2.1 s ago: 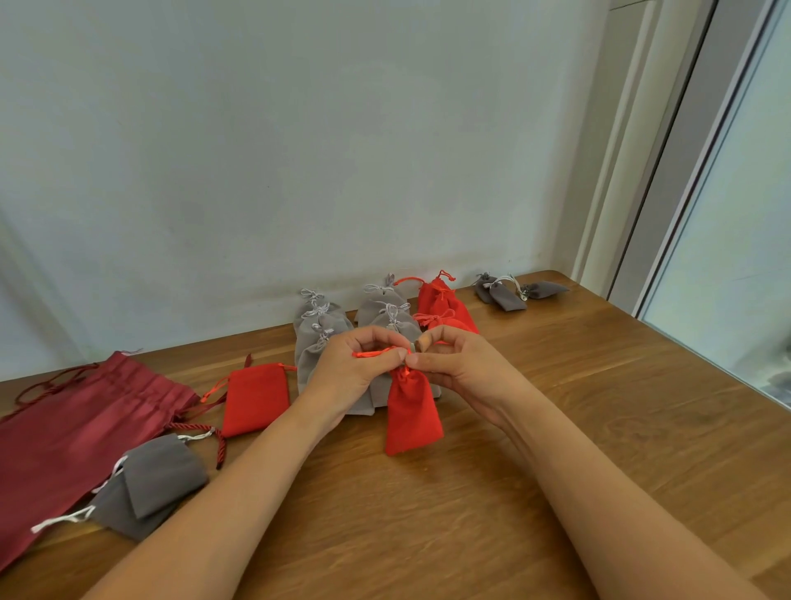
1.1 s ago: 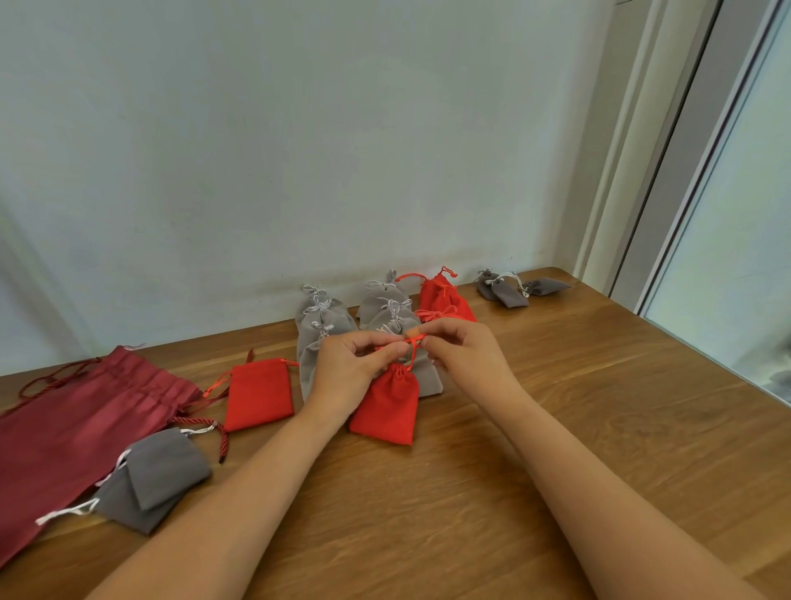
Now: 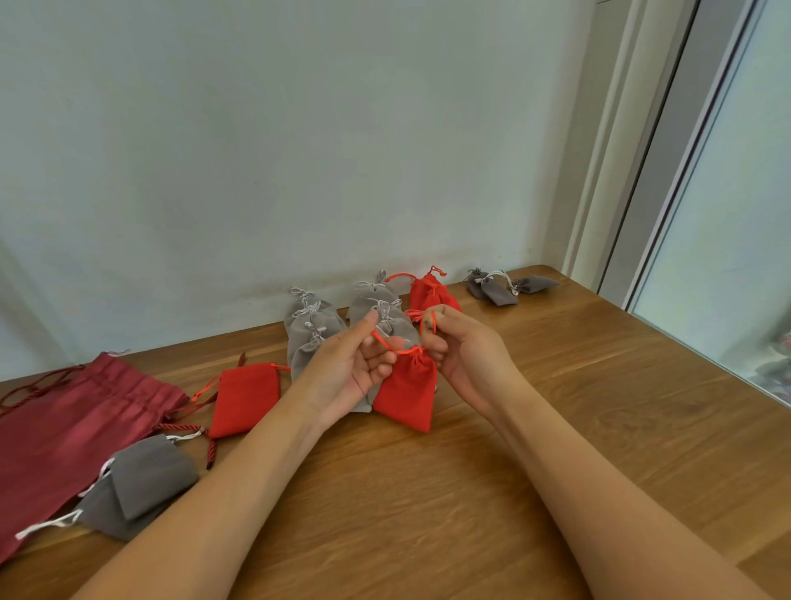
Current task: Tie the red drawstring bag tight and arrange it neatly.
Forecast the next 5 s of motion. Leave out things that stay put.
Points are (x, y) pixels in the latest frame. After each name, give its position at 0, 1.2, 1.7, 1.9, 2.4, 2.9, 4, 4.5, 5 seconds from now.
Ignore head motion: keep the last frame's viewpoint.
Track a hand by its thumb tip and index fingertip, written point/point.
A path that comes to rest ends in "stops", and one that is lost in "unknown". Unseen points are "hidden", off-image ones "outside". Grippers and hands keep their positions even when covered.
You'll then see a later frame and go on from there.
small red drawstring bag: (408, 391) (426, 401) (435, 389) (432, 382) (429, 380) (415, 382) (450, 382) (444, 382) (428, 346)
left hand: (380, 315)/(376, 342) (398, 337)/(403, 363) (398, 350)/(410, 352) (393, 358)/(401, 346) (392, 350)/(376, 336) (394, 349)/(398, 342) (405, 357)/(408, 360) (398, 349)/(406, 353) (390, 333)/(394, 337)
right hand: (431, 319)/(430, 328) (386, 356)/(390, 338) (402, 333)/(407, 335) (398, 351)/(402, 347) (397, 359)/(390, 336) (402, 343)/(400, 356) (436, 344)/(459, 325) (437, 345)/(452, 336) (401, 350)/(412, 311)

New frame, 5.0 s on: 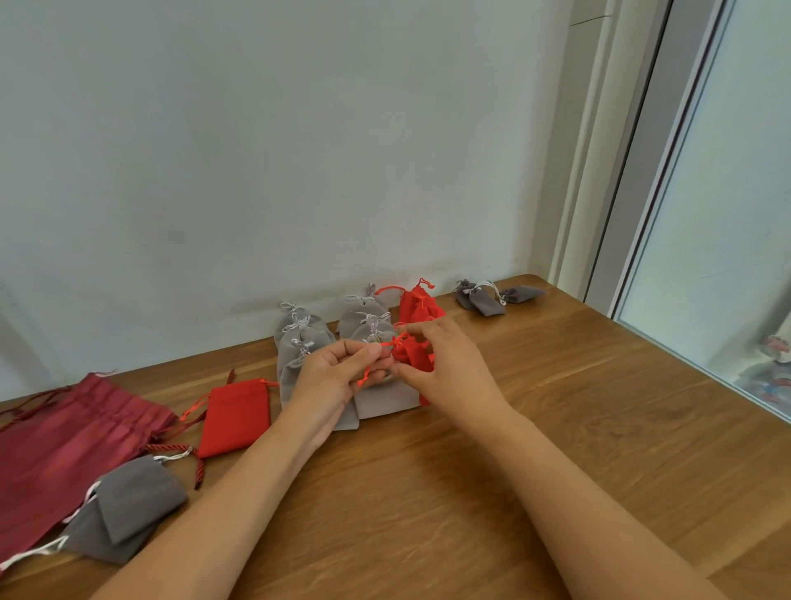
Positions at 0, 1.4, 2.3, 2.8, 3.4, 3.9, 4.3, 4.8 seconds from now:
small red drawstring bag: (415, 359) (450, 369) stops
small red drawstring bag: (236, 417) (236, 417) (236, 417) (239, 385) (242, 342) (251, 384) (251, 336) (363, 378)
small dark gray drawstring bag: (522, 294) (510, 295) (477, 314) stops
large burgundy drawstring bag with tassels: (58, 455) (58, 455) (58, 455) (58, 455) (52, 471) (114, 446) (100, 449) (134, 445)
left hand: (378, 348)/(382, 350) (388, 365)/(387, 369) (378, 354)/(376, 350) (287, 362)/(280, 350) (235, 329)/(235, 335) (245, 374)/(249, 370) (250, 323)/(256, 304) (358, 366)/(357, 347)
right hand: (389, 364)/(399, 324) (525, 299)/(525, 297) (487, 323)/(487, 292) (315, 438)/(301, 403) (328, 425)/(310, 415) (328, 437)/(323, 422) (347, 401)/(335, 403) (403, 316)/(375, 332)

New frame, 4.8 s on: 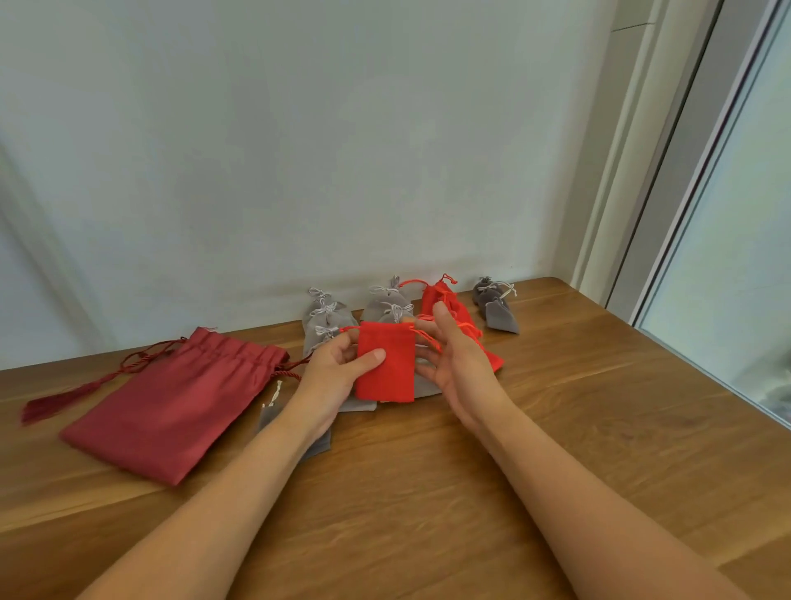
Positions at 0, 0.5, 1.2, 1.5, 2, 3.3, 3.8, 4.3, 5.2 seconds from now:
small red drawstring bag: (387, 362) (388, 368) (411, 368) (404, 382) (409, 394) (423, 383) (424, 379) (424, 403) (402, 402)
left hand: (382, 351)/(382, 334) (363, 327)/(386, 327) (356, 326)/(367, 332) (386, 336)/(408, 340) (408, 358)/(398, 377) (385, 337)/(404, 337) (397, 351)/(400, 334) (399, 356)/(391, 349) (399, 350)/(399, 347)
right hand: (428, 307)/(401, 321) (408, 343)/(396, 354) (437, 320)/(428, 338) (408, 332)/(403, 338) (394, 348)/(389, 349) (403, 348)/(400, 340) (415, 326)/(407, 334) (398, 362)/(411, 352) (406, 361)/(426, 344)

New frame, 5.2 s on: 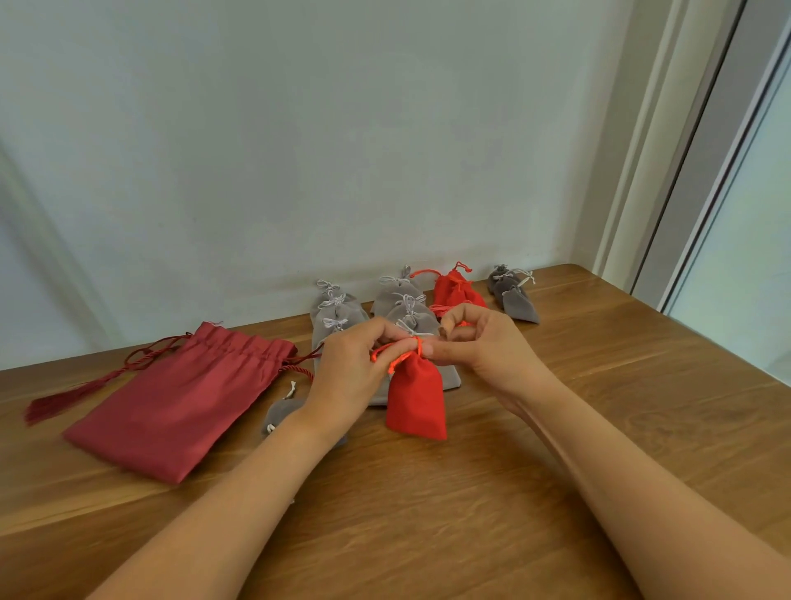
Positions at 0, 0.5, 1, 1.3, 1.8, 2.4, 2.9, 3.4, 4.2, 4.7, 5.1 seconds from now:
small red drawstring bag: (417, 397) (438, 396) (437, 395) (462, 368) (420, 363) (439, 375) (444, 382) (434, 370) (453, 344) (442, 364) (435, 383)
left hand: (413, 342)/(412, 338) (421, 337)/(426, 342) (425, 340)/(424, 344) (426, 341)/(429, 347) (399, 310)/(404, 327) (408, 332)/(426, 326) (428, 358)/(434, 367) (419, 331)/(421, 338) (415, 339)/(413, 331) (414, 339)/(423, 329) (415, 339)/(422, 334)
right hand: (420, 352)/(441, 334) (432, 333)/(444, 325) (445, 336)/(441, 348) (475, 315)/(479, 339) (454, 339)/(447, 359) (434, 311)/(427, 331) (418, 328)/(424, 347) (426, 335)/(420, 331) (424, 328)/(411, 320) (413, 344)/(417, 347) (424, 346)/(431, 332)

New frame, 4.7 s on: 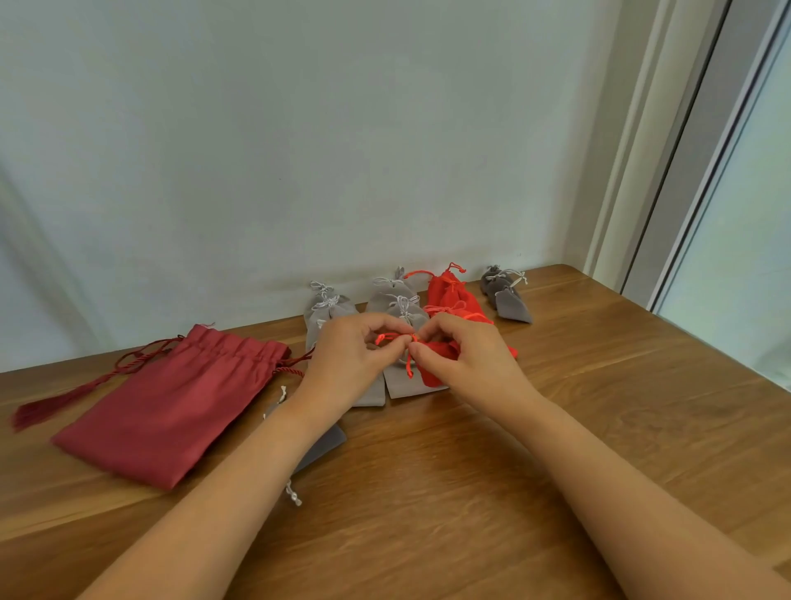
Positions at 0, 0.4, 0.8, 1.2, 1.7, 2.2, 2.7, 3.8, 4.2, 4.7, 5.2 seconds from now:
small red drawstring bag: (436, 364) (425, 385) (426, 386) (421, 397) (431, 377) (447, 363) (444, 375) (522, 349) (511, 370) (495, 365) (528, 365)
left hand: (408, 340)/(417, 329) (409, 340)/(416, 334) (417, 340)/(419, 332) (422, 344)/(421, 337) (416, 331)/(410, 337) (430, 327)/(421, 342) (423, 334)/(424, 349) (403, 367)/(413, 364) (402, 372)/(412, 367) (405, 372)/(413, 366) (401, 358)/(407, 352)
right hand: (407, 344)/(411, 347) (418, 346)/(426, 333) (423, 348)/(444, 329) (427, 352)/(453, 330) (433, 339)/(463, 322) (451, 328)/(466, 324) (451, 331)/(468, 326) (515, 329)/(507, 324) (502, 336)/(497, 346) (466, 353)/(495, 322) (493, 293)/(518, 308)

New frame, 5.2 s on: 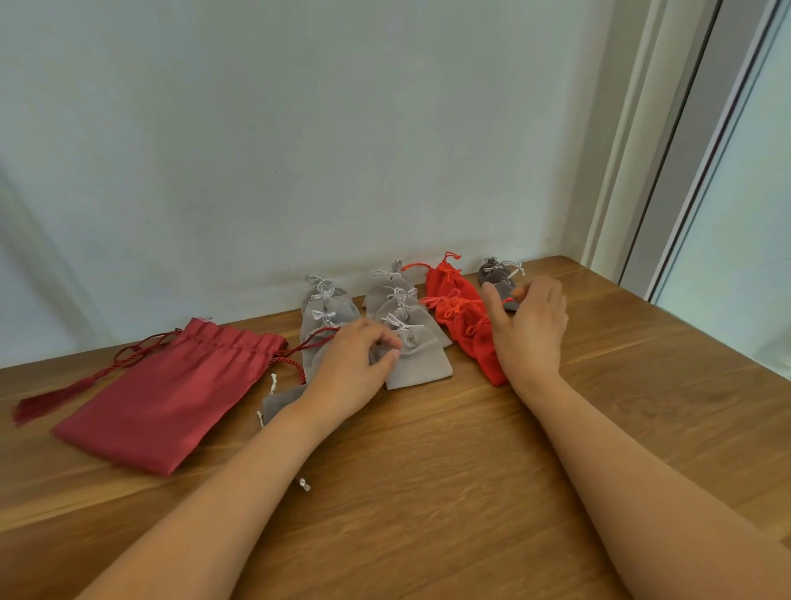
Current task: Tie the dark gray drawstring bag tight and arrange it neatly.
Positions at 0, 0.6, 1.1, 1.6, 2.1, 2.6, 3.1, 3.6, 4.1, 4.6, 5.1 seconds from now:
small dark gray drawstring bag: (281, 402) (302, 402) (299, 375) (412, 339) (434, 344) (454, 337) (412, 339) (435, 366) (456, 395) (433, 342) (428, 330)
left hand: (398, 349)/(404, 343) (314, 387)/(278, 369) (305, 367)/(290, 366) (424, 321)/(400, 352) (415, 330)/(421, 335) (408, 326)/(414, 341) (383, 289)/(394, 309) (412, 319)/(427, 312) (433, 340)/(439, 352) (417, 301)/(432, 309) (413, 310)/(422, 319)
right hand: (489, 284)/(514, 298) (411, 331)/(415, 330) (380, 386)/(375, 384) (401, 347)/(407, 294) (424, 307)/(412, 306) (476, 281)/(467, 283) (452, 290)/(442, 299) (444, 292)/(429, 295) (420, 311)/(403, 306) (421, 338)/(413, 320) (431, 334)/(412, 316)

